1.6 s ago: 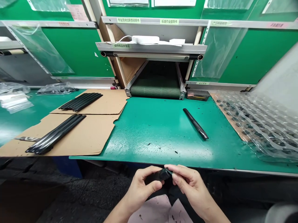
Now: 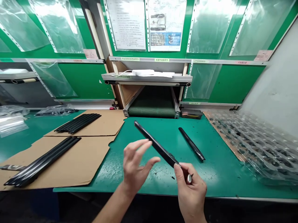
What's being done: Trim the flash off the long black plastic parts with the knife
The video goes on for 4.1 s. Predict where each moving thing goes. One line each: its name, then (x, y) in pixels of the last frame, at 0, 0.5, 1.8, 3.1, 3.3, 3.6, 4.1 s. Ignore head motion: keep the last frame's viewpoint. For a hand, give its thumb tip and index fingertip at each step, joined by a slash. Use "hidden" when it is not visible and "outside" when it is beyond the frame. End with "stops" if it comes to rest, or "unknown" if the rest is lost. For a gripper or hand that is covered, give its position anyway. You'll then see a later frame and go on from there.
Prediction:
long black plastic part: (159, 148) (137, 152) (143, 159) (142, 166) (141, 165) (145, 167) (149, 169)
pink-handled craft knife: (189, 178) (168, 179) (166, 193) (169, 194) (165, 206) (168, 197) (170, 188)
left hand: (156, 159)/(152, 146) (140, 143)/(139, 141) (146, 149)/(147, 149) (146, 152)/(146, 153) (141, 151)/(146, 152) (143, 152)/(150, 156) (148, 154)/(154, 160)
right hand: (175, 167)/(174, 171) (164, 163)/(162, 162) (154, 194)/(159, 197) (144, 211)/(159, 210) (155, 212)/(158, 211) (160, 198)/(157, 192) (165, 185)/(164, 179)

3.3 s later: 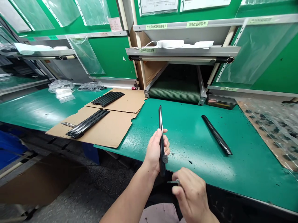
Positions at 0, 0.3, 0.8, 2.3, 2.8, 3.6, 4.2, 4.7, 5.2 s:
long black plastic part: (162, 142) (165, 144) (170, 147) (142, 143) (165, 149) (165, 151) (172, 158) (181, 156) (177, 160)
pink-handled craft knife: (184, 183) (187, 176) (190, 170) (210, 159) (187, 168) (185, 177) (192, 154) (210, 139) (216, 145)
left hand: (163, 129)/(167, 131) (164, 130)/(171, 135) (170, 133)/(174, 140) (162, 141)/(159, 141) (164, 132)/(172, 140) (164, 132)/(171, 141) (173, 139)/(179, 150) (183, 152)/(185, 165) (176, 171)/(173, 168)
right hand: (174, 185)/(175, 184) (178, 174)/(175, 169) (185, 165)/(184, 160) (201, 153)/(201, 147) (163, 179)/(172, 170) (179, 173)/(176, 166) (189, 152)/(187, 147) (202, 133)/(202, 128) (203, 139)/(197, 136)

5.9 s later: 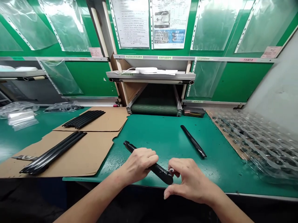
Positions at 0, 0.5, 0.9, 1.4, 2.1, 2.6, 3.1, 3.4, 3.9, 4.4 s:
long black plastic part: (148, 163) (150, 164) (156, 176) (154, 177) (151, 149) (145, 155) (143, 154) (138, 150) (125, 144) (134, 147)
pink-handled craft knife: (174, 172) (181, 170) (178, 166) (183, 167) (175, 174) (168, 174) (169, 176) (164, 177) (173, 178) (179, 174)
left hand: (144, 164)/(150, 167) (148, 166)/(151, 167) (161, 176)/(161, 179) (163, 175)/(161, 179) (144, 141)/(142, 133) (145, 138)/(150, 140) (146, 139)/(146, 141) (133, 138)/(142, 133) (122, 146)/(133, 137) (138, 163)/(143, 146)
right hand: (161, 191)/(176, 178) (166, 180)/(183, 175) (168, 166)/(174, 169) (163, 167)/(171, 167) (161, 172)/(162, 175) (145, 186)/(158, 179) (149, 188)/(161, 186) (150, 187)/(161, 186) (162, 177)/(159, 174) (158, 172)/(160, 176)

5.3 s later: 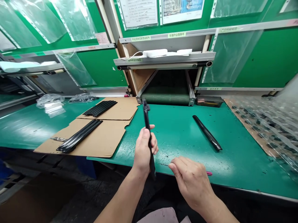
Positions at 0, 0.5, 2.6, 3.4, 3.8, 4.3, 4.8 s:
long black plastic part: (149, 140) (153, 145) (176, 159) (138, 140) (147, 146) (150, 145) (146, 143)
pink-handled craft knife: (187, 170) (180, 173) (199, 149) (174, 164) (175, 163) (180, 173) (171, 189)
left hand: (148, 129)/(155, 127) (155, 130)/(157, 132) (170, 157)/(177, 157) (136, 129)/(143, 136) (148, 131)/(153, 141) (152, 130)/(155, 140) (147, 129)/(151, 138)
right hand: (172, 165)/(174, 173) (153, 187)/(170, 182) (199, 127)/(190, 136) (164, 164)/(164, 164) (164, 165)/(163, 164) (166, 167)/(166, 173) (157, 188)/(158, 201)

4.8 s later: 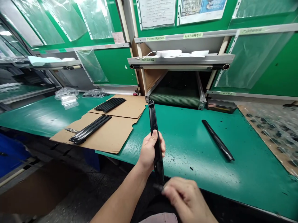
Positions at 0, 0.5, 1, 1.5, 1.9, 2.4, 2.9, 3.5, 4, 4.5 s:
long black plastic part: (156, 143) (157, 145) (163, 148) (168, 155) (169, 156) (160, 145) (151, 142) (158, 151) stops
pink-handled craft knife: (179, 195) (190, 179) (186, 177) (189, 174) (203, 173) (193, 185) (196, 178) (186, 178) (189, 180) (193, 186)
left hand: (158, 130)/(161, 139) (152, 130)/(166, 135) (159, 132)/(171, 143) (163, 136)/(174, 146) (164, 136)/(175, 147) (153, 137)/(167, 142) (151, 152)/(164, 149) (160, 134)/(163, 139) (160, 134)/(163, 139) (158, 132)/(161, 138)
right hand: (165, 191)/(165, 205) (175, 175)/(171, 166) (176, 175)/(172, 168) (183, 174)/(179, 170) (190, 175)/(185, 179) (198, 189)/(182, 176) (190, 177)/(190, 163) (157, 194)/(176, 185) (162, 188)/(179, 187) (160, 204)/(180, 198)

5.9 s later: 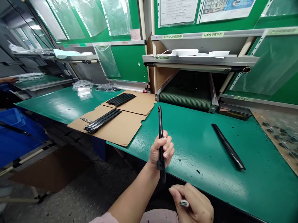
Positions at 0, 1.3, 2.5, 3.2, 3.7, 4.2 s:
long black plastic part: (162, 145) (162, 151) hidden hidden hidden hidden
long black plastic part: (228, 146) (228, 146) (228, 146) (232, 144) (201, 161) (189, 156)
pink-handled craft knife: (185, 203) (210, 180) hidden hidden (249, 190) (231, 175)
left hand: (167, 139)/(165, 138) (176, 150)/(173, 151) (232, 168)/(230, 165) (249, 161)/(263, 162) (218, 171)/(229, 165) (205, 166)/(217, 158)
right hand: (176, 189)/(173, 194) (195, 163)/(197, 158) unknown

